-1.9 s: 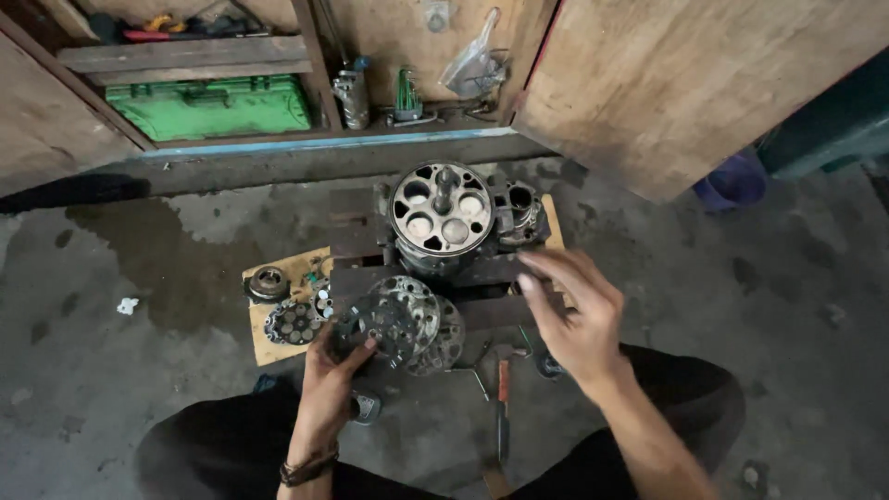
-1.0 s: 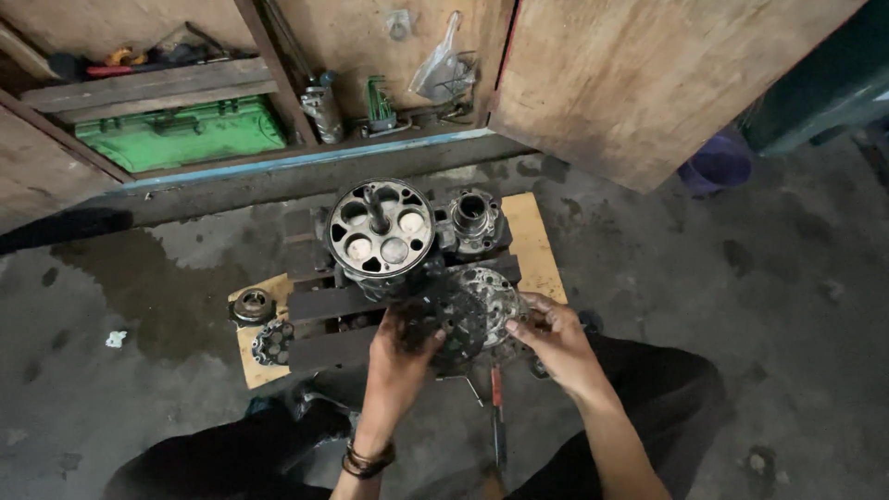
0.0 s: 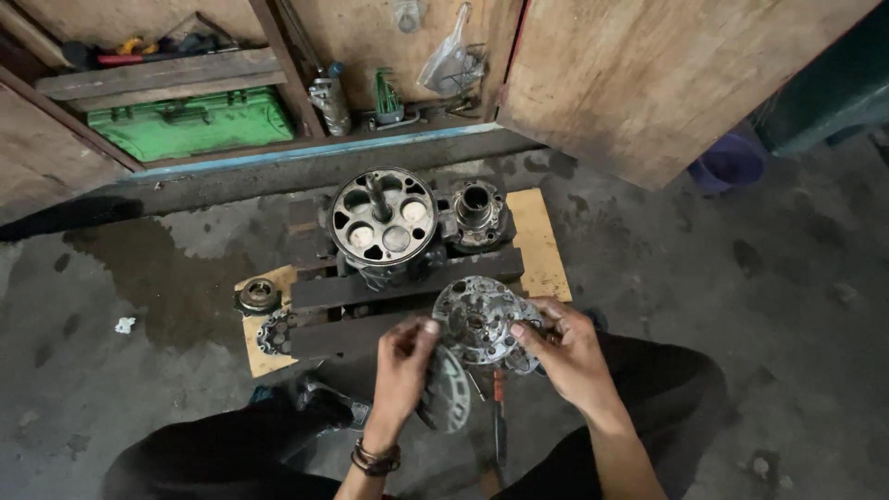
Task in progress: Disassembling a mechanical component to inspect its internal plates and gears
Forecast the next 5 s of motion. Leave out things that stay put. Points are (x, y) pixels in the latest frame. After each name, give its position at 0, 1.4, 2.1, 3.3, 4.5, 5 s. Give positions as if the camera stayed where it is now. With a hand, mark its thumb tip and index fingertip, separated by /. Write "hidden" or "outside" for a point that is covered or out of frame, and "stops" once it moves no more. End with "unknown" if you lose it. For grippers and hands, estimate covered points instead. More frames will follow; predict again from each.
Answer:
dark round gasket plate: (442, 389) (436, 390) (439, 388) (439, 385) (328, 329) (328, 331)
thick silver valve plate: (472, 319) (458, 318) (463, 318) (466, 317) (486, 291) (486, 292)
thin metal reed plate: (511, 335) (506, 327) (495, 324) (477, 321) (520, 289) (561, 269)
left hand: (434, 329)/(444, 327) (422, 327)/(433, 344) (427, 324)/(425, 353) (426, 322)/(428, 347) (307, 319)/(308, 317) (299, 313)/(300, 306)
right hand: (515, 333)/(513, 308) (523, 320)/(517, 300) (509, 331)/(507, 300) (499, 328)/(495, 298) (539, 289)/(537, 272) (593, 269)/(593, 251)

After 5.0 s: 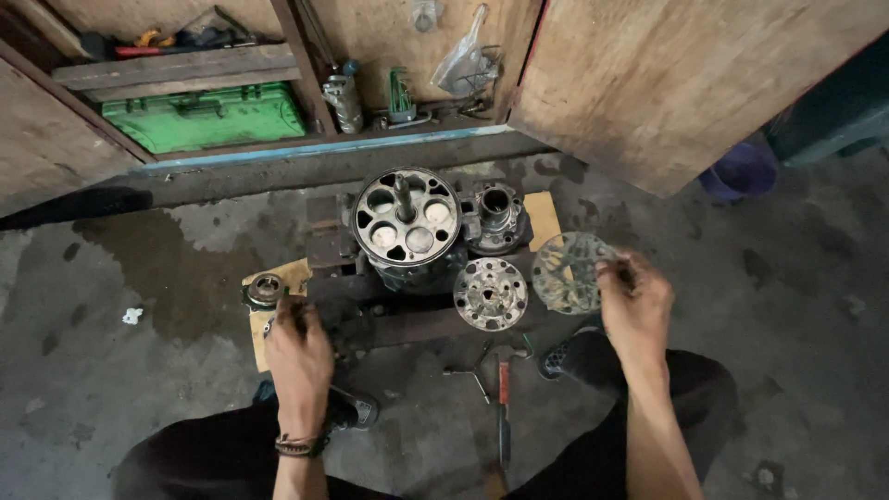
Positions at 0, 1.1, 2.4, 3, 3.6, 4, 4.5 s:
thin metal reed plate: (572, 272) (538, 283) (547, 281) stops
left hand: (306, 311)/(308, 305) (441, 359)/(436, 322) (442, 388)/(445, 360) (471, 460)/(481, 437) (502, 434)/(488, 425) (504, 437)/(489, 405) (499, 420)/(480, 395)
right hand: (603, 273)/(603, 255) (554, 283)/(552, 270) (648, 321)/(633, 319) (640, 357)/(633, 358) (610, 344)/(615, 370) (603, 338)/(609, 343) (576, 315)/(583, 328)

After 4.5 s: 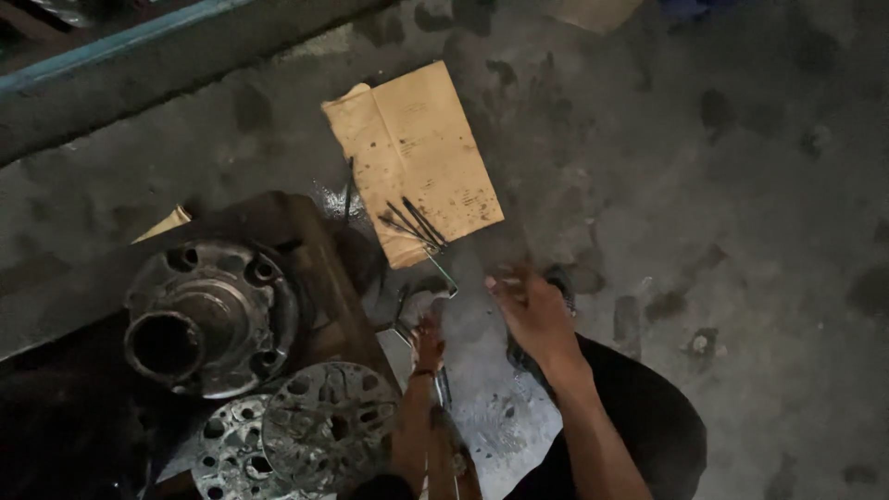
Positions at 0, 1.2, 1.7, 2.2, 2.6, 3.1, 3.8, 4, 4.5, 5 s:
red-handled claw hammer: (431, 354) (369, 423) (388, 395) (376, 377) stops
left hand: (447, 336)/(422, 315) (405, 350)/(390, 345) (398, 350)/(393, 354) (441, 273)/(441, 247) (437, 275)/(430, 241) (436, 315)/(426, 286) (436, 349)/(429, 323) (431, 354)/(427, 327) (435, 296)/(436, 295) (416, 461)/(426, 405)
right hand: (485, 275)/(505, 272) (526, 258)/(531, 256) (552, 271)/(551, 258) (530, 284)/(536, 271) (499, 297)/(509, 294) (445, 252)/(442, 247) (442, 244)/(437, 238) (443, 245)/(441, 237) (451, 183)/(446, 184) (459, 240)/(466, 211)

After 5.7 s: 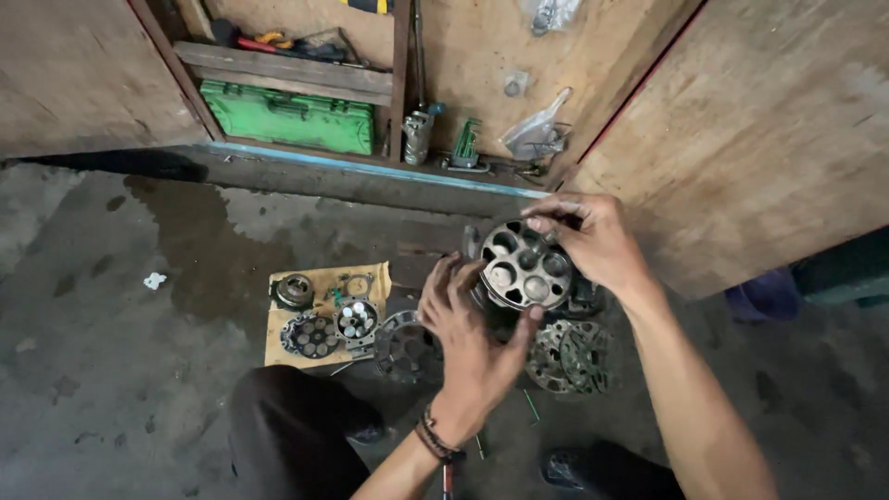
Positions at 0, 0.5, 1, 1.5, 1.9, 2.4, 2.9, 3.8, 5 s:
left hand: (538, 310)/(482, 263) (535, 292)/(484, 251) (535, 291)/(485, 250) (533, 287)/(485, 250) (534, 292)/(484, 251) (536, 295)/(485, 255) (543, 307)/(487, 255) (540, 314)/(490, 259) (409, 375)/(375, 345)
right hand: (536, 223)/(528, 212) (532, 223)/(527, 211) (532, 226)/(525, 213) (534, 225)/(522, 213) (540, 222)/(529, 205) (535, 224)/(529, 216) (563, 237)/(538, 216) (540, 228)/(536, 214) (638, 382)/(642, 366)

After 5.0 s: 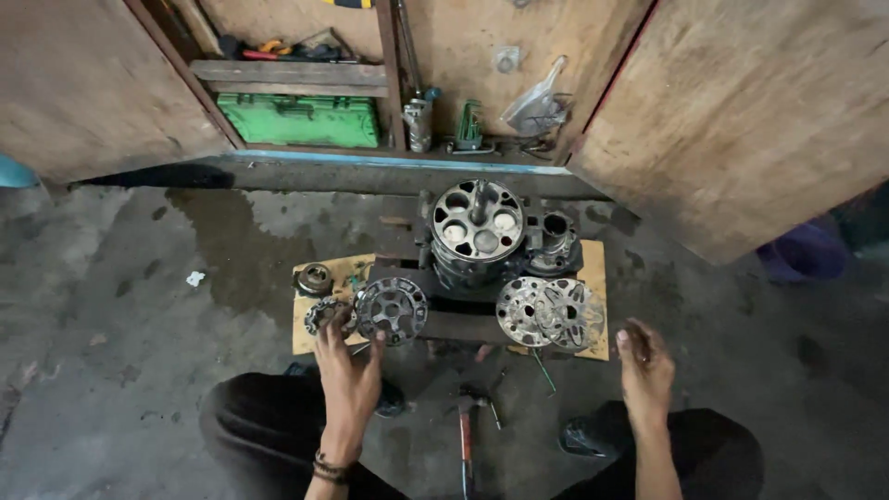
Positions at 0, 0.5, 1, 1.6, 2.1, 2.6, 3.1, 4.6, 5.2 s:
left hand: (382, 338)/(347, 310) (383, 334)/(358, 310) (384, 336)/(362, 311) (382, 335)/(359, 313) (386, 343)/(361, 311) (397, 342)/(359, 306) (397, 341)/(362, 301) (402, 344)/(374, 304) (405, 343)/(373, 302)
right hand: (621, 339)/(628, 324) (614, 347)/(607, 337) (607, 343)/(597, 331) (594, 332)/(589, 328) (600, 337)/(597, 331) (592, 337)/(588, 330) (597, 337)/(586, 329) (584, 281)/(606, 256) (547, 243)/(560, 209)

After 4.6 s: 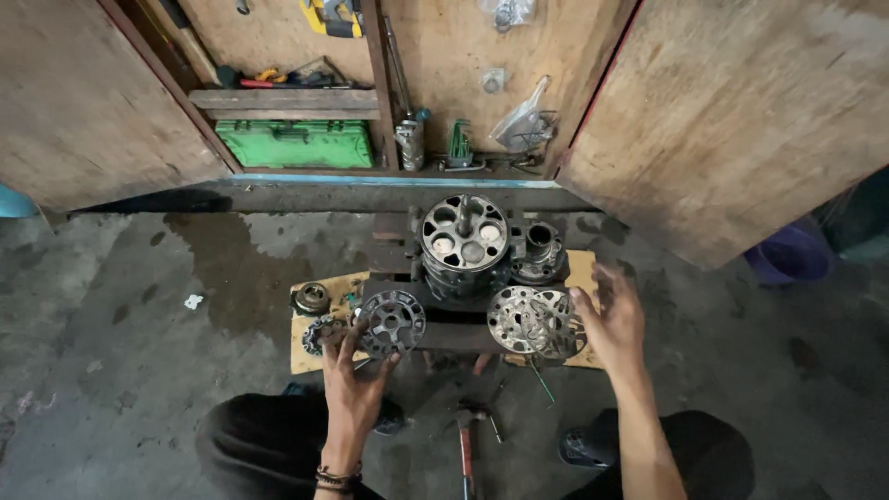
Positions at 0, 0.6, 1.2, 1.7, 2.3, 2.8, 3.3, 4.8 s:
thin metal reed plate: (557, 324) (557, 324) (557, 324) (557, 324) (557, 324) (557, 330) (568, 327) (508, 348)
left hand: (396, 360)/(368, 321) (398, 359)/(367, 319) (396, 363)/(367, 323) (399, 362)/(369, 327) (397, 363)/(367, 322) (398, 364)/(369, 324) (397, 364)/(365, 324) (479, 372)/(474, 374)
right hand: (572, 294)/(592, 269) (535, 258)/(547, 225) (539, 259)/(548, 223) (535, 258)/(547, 221) (575, 298)/(592, 282) (588, 329)/(580, 329) (606, 328)/(599, 323) (556, 369)/(555, 359)

